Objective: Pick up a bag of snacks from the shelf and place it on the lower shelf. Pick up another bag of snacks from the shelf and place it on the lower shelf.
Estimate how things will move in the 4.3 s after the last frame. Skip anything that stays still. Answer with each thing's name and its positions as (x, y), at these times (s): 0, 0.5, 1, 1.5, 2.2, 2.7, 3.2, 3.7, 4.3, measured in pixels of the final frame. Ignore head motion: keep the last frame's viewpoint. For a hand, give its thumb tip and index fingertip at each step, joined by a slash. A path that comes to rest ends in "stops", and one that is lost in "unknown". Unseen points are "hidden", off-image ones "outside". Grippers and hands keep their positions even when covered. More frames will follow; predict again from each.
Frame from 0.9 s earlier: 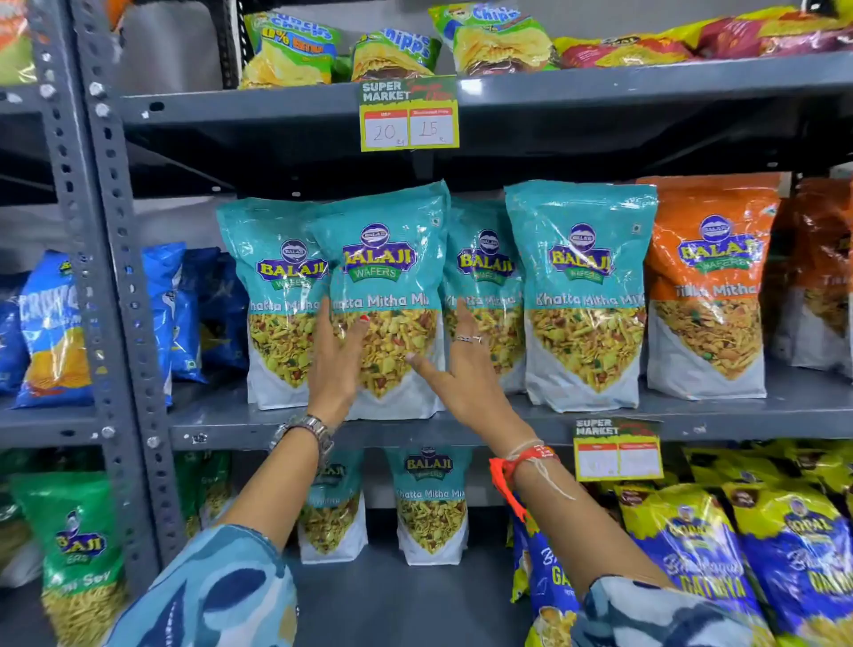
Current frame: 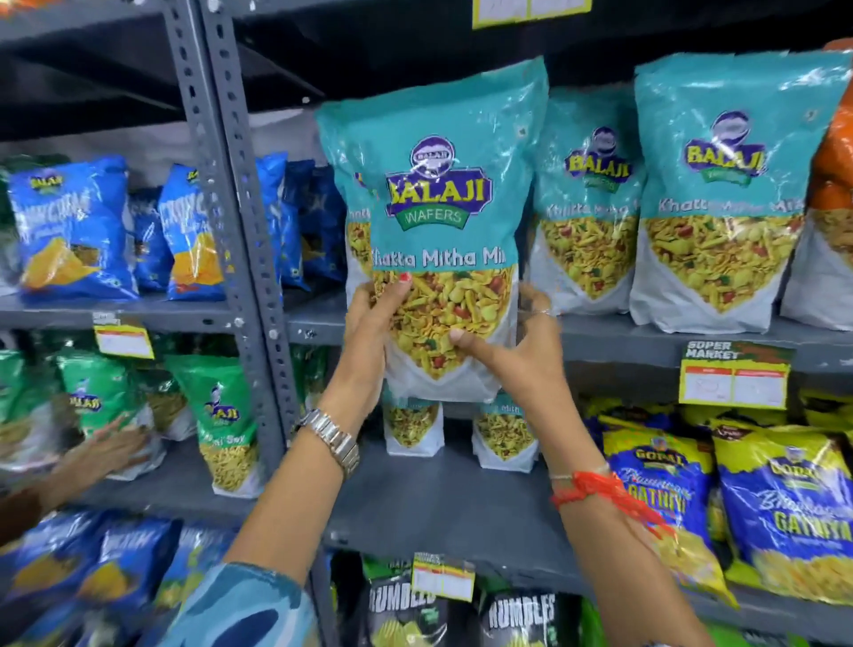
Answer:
teal Balaji Khatta Mitha Mix bag: (439, 237) (396, 432) (380, 432) (382, 424) stops
teal Balaji Khatta Mitha Mix bag: (726, 193) (726, 193) (726, 193) (726, 193) (719, 186) (704, 196) (709, 256) (568, 434) (510, 453)
left hand: (409, 284)/(404, 274) (380, 474)/(375, 436) (363, 474)/(361, 450) (357, 451)/(338, 436) (635, 219)/(630, 218) (674, 236)/(644, 234) (632, 324)/(617, 300) (521, 481)/(511, 443) (478, 494)/(469, 462)
right hand: (451, 333)/(500, 287) (401, 499)/(444, 461) (386, 493)/(418, 464) (443, 468)/(469, 440) (738, 234)/(797, 225) (714, 259)/(782, 243) (682, 367)/(744, 341) (547, 515)/(592, 481) (494, 511)/(534, 484)

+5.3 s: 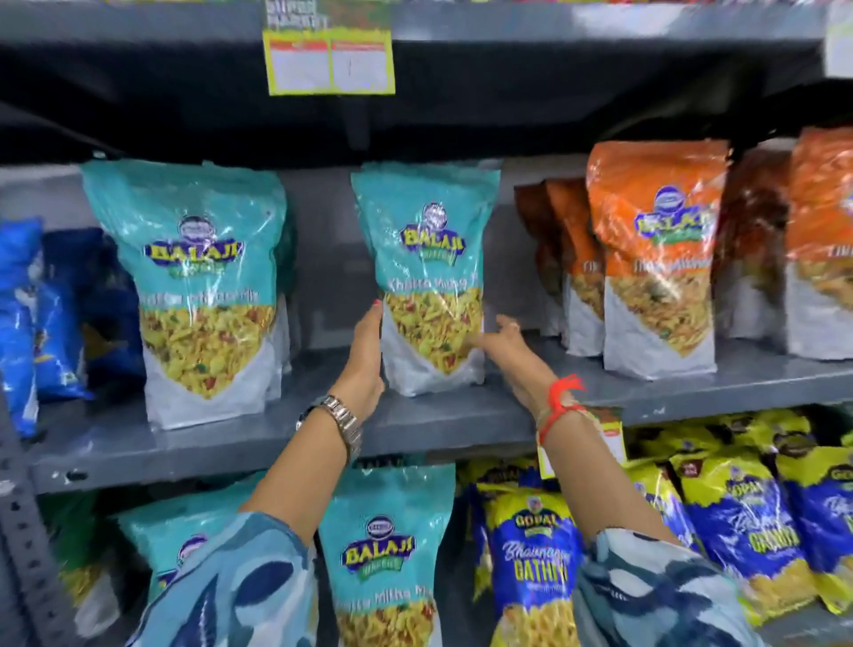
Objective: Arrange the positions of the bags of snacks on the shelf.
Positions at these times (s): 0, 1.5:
left hand: (383, 301)/(396, 307) (100, 321)/(151, 335)
right hand: (453, 338)/(490, 320) (225, 394)/(269, 352)

